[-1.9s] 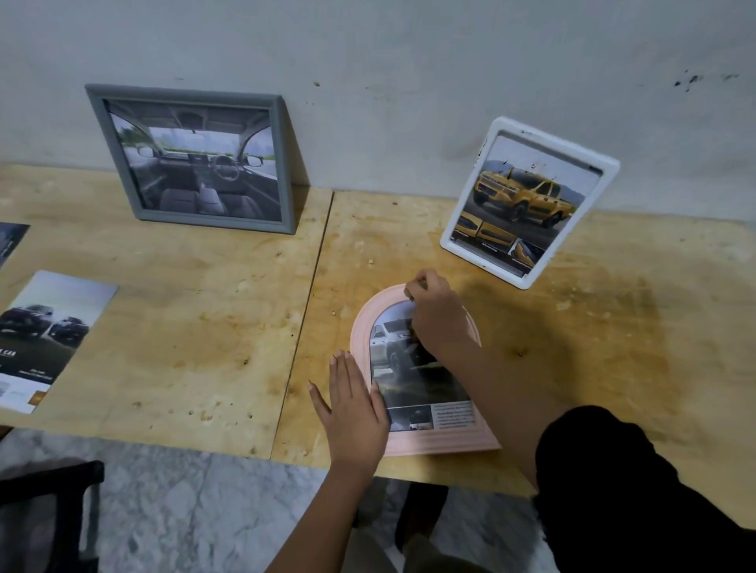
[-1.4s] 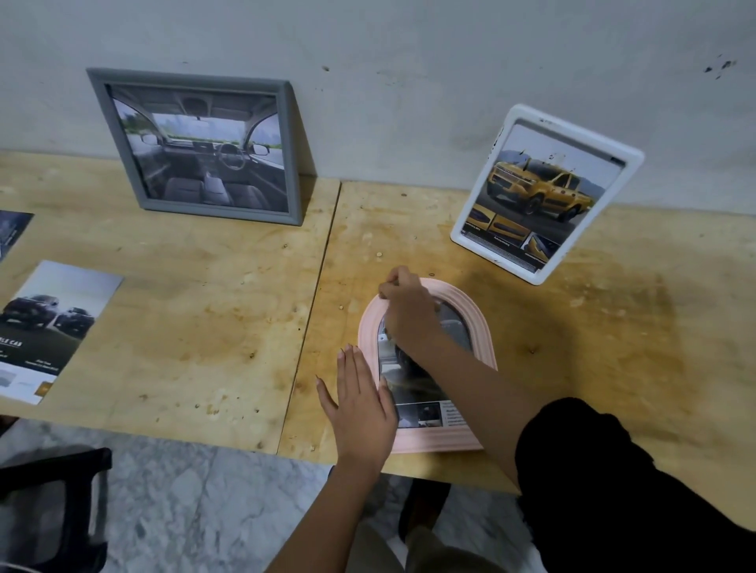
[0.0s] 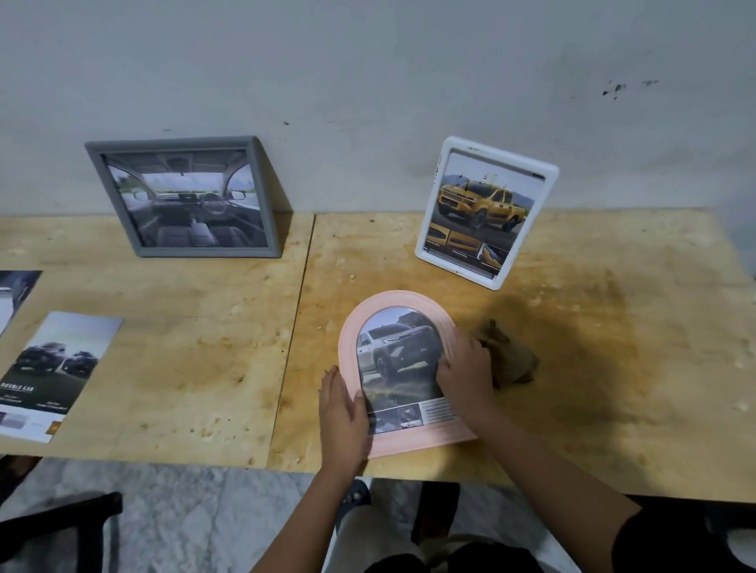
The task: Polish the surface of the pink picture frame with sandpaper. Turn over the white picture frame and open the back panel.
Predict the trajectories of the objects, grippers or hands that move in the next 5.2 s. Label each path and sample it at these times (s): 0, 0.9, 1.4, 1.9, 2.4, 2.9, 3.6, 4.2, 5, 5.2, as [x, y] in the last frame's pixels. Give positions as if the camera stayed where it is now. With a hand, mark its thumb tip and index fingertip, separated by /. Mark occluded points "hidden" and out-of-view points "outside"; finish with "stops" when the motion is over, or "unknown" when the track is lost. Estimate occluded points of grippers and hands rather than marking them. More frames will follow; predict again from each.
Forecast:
pink arched picture frame: [404, 373] [333, 192] [321, 179] [331, 185] stops
white picture frame: [484, 213] [484, 213] [484, 213] [484, 213] [484, 213] [484, 213] [484, 213] [486, 217] [361, 352] [358, 367]
brown back panel with stand: hidden [423, 169] [423, 169] [423, 169] [423, 169] [423, 169] hidden hidden [365, 350] [362, 366]
left hand: [356, 389]/[339, 366] [285, 186]/[292, 195] [280, 183]/[285, 187] [288, 201]/[282, 184] [288, 199]/[280, 179] [284, 181]/[272, 156] [432, 152]/[429, 140] [458, 136]/[455, 147] [311, 280]/[321, 285] [303, 305]/[307, 304]
right hand: [451, 358]/[448, 339] [373, 190]/[391, 166] [353, 130]/[368, 160] [380, 173]/[392, 165] [385, 196]/[394, 184] [382, 188]/[389, 173] [548, 263]/[521, 275] [551, 205]/[551, 199] [286, 388]/[291, 374] [285, 404]/[288, 390]

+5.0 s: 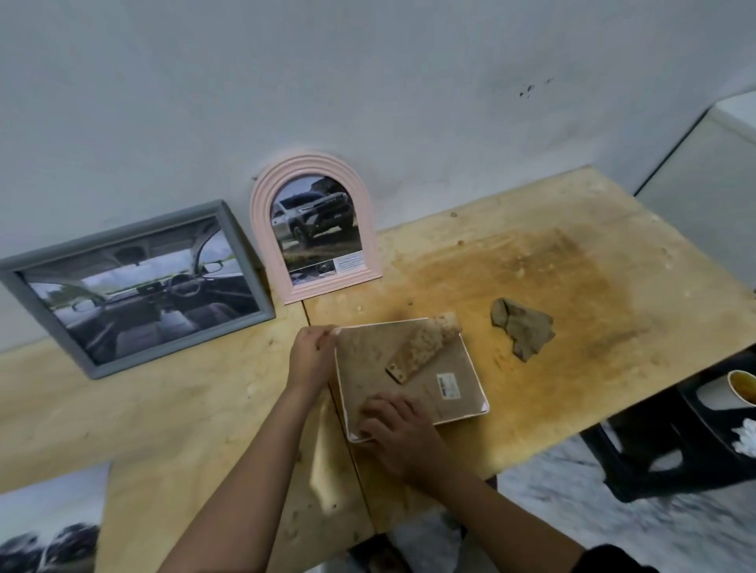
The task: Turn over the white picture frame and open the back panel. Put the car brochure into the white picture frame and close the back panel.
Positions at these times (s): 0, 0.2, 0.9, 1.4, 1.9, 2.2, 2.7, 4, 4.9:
white picture frame: [410, 377] [408, 394] [408, 392] [407, 399] [404, 398] [404, 398] [412, 409] [412, 397] [417, 393]
brown back panel with stand: [410, 375] [406, 391] [409, 390] [411, 400] [408, 398] [407, 398] [418, 409] [487, 271] [477, 294]
left hand: [336, 328]/[342, 330] [330, 357]/[328, 355] [345, 427]/[348, 416] [340, 437]/[341, 428] [339, 426]/[346, 436] [339, 413]/[342, 431] [338, 412]/[342, 428] [351, 428]/[355, 438] [356, 435]/[343, 416]
right hand: [362, 444]/[361, 428] [364, 462]/[359, 446] [353, 375]/[335, 363] [349, 374]/[322, 359] [372, 403]/[329, 365] [374, 407]/[329, 367] [377, 409]/[342, 370] [516, 276]/[527, 280] [367, 373]/[342, 369]

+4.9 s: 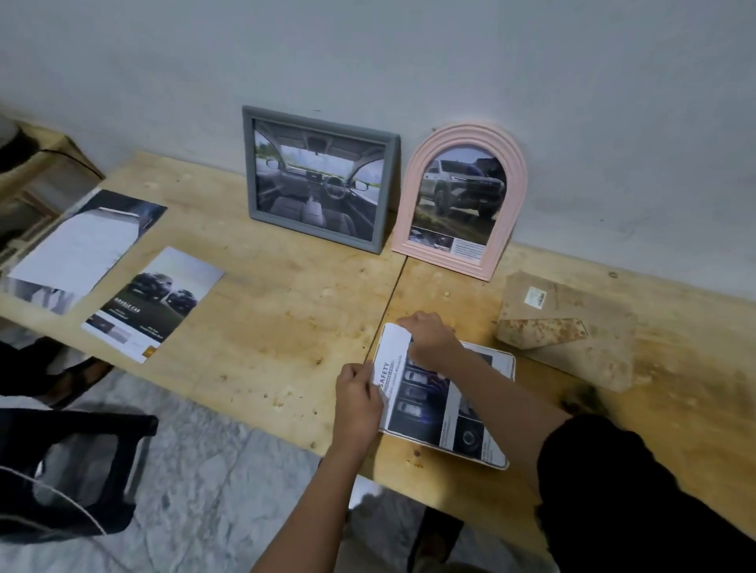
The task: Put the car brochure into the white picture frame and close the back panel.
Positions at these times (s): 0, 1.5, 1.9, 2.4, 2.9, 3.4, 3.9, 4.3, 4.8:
white picture frame: [444, 396] [445, 381] stops
safety brochure with yellow truck: [439, 397] [406, 290] [286, 266] [87, 243] [76, 241] [64, 246] [70, 251] stops
left hand: [368, 379]/[371, 359] [393, 323]/[392, 311] [263, 298]/[264, 291] [43, 261]/[29, 252] [21, 254]/[30, 232] [83, 247]/[87, 233] [134, 282]/[134, 279] [132, 284]/[131, 291] [127, 256]/[143, 256]
right hand: [413, 344]/[398, 325] [452, 218]/[455, 204] [348, 273]/[335, 265] [126, 254]/[112, 245] [87, 256]/[76, 255] [167, 232]/[167, 234] [183, 294]/[211, 301] [180, 290]/[169, 295] [178, 275]/[175, 280]

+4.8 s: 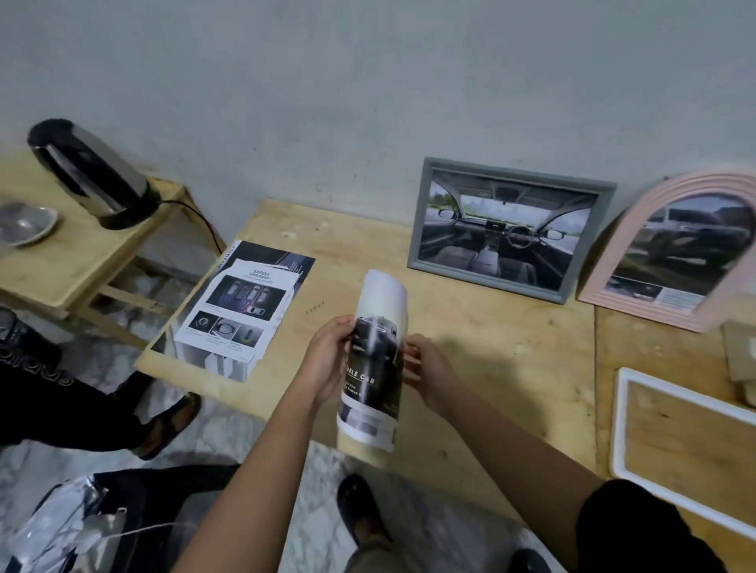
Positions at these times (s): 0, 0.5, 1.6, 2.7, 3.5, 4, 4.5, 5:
brown back panel with stand: [742, 360] [742, 360] [742, 360] [742, 360] outside outside outside [721, 465]
double cab car brochure: [373, 360] [602, 402] [731, 463] [689, 450] [698, 441] [698, 441] [698, 441] hidden
left hand: [353, 324]/[365, 323] [558, 372]/[561, 362] [645, 425]/[648, 431] [667, 493]/[666, 447] outside/[722, 368] outside outside [692, 374]/[685, 378]
right hand: [398, 342]/[398, 347] [647, 389]/[655, 388] [700, 504]/[685, 461] [710, 479]/[727, 445] outside outside outside outside

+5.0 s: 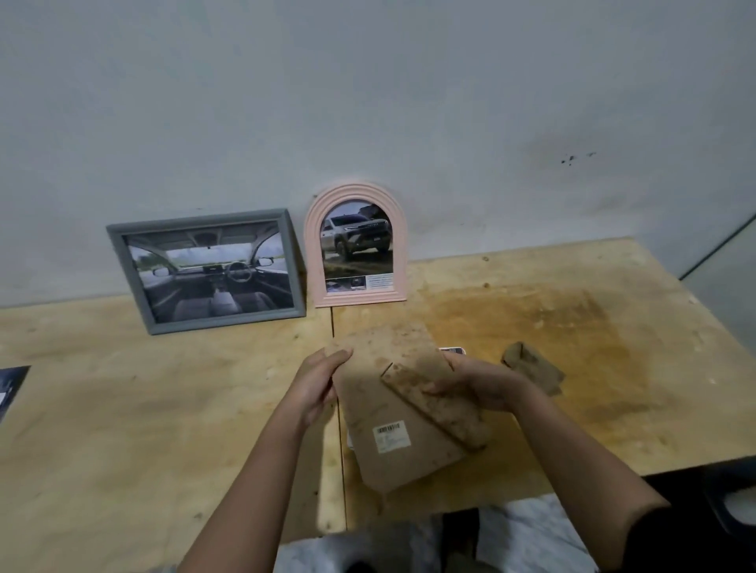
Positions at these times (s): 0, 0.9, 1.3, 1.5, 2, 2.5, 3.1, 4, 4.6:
white picture frame: [449, 353] [449, 353] [449, 353] [414, 402] [424, 412] stops
brown back panel with stand: [408, 404] [417, 397] [415, 399] [411, 400] [424, 411] stops
left hand: [349, 347]/[358, 350] [357, 425]/[358, 421] [356, 431]/[357, 428] [355, 427]/[352, 425] [365, 427]/[364, 443] [367, 422]/[363, 441] [399, 425]/[373, 387] [394, 429]/[374, 386] [405, 422]/[375, 385]
right hand: [426, 389]/[413, 366] [447, 372]/[472, 364] [439, 377]/[451, 361] [456, 403]/[464, 394] [477, 419]/[482, 394] [477, 419]/[483, 390] [425, 431]/[454, 390] [421, 433]/[445, 388] [431, 444]/[442, 389]

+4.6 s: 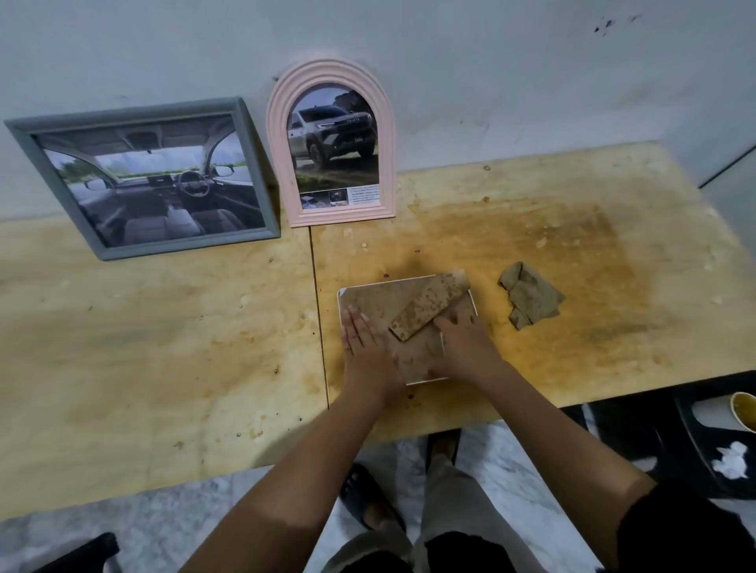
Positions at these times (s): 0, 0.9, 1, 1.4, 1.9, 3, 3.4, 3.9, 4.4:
left hand: [392, 348]/[359, 311] [396, 343]/[359, 298] [396, 342]/[359, 297] [396, 347]/[357, 302] [398, 348]/[366, 291] [398, 350]/[371, 292] [403, 361]/[380, 311] [404, 369]/[378, 315] [363, 351]/[358, 326]
right hand: [419, 369]/[432, 314] [419, 373]/[431, 285] [420, 371]/[432, 285] [429, 339]/[432, 297] [421, 368]/[434, 304] [424, 365]/[439, 308] [425, 364]/[440, 313] [427, 367]/[442, 319] [461, 334]/[476, 318]

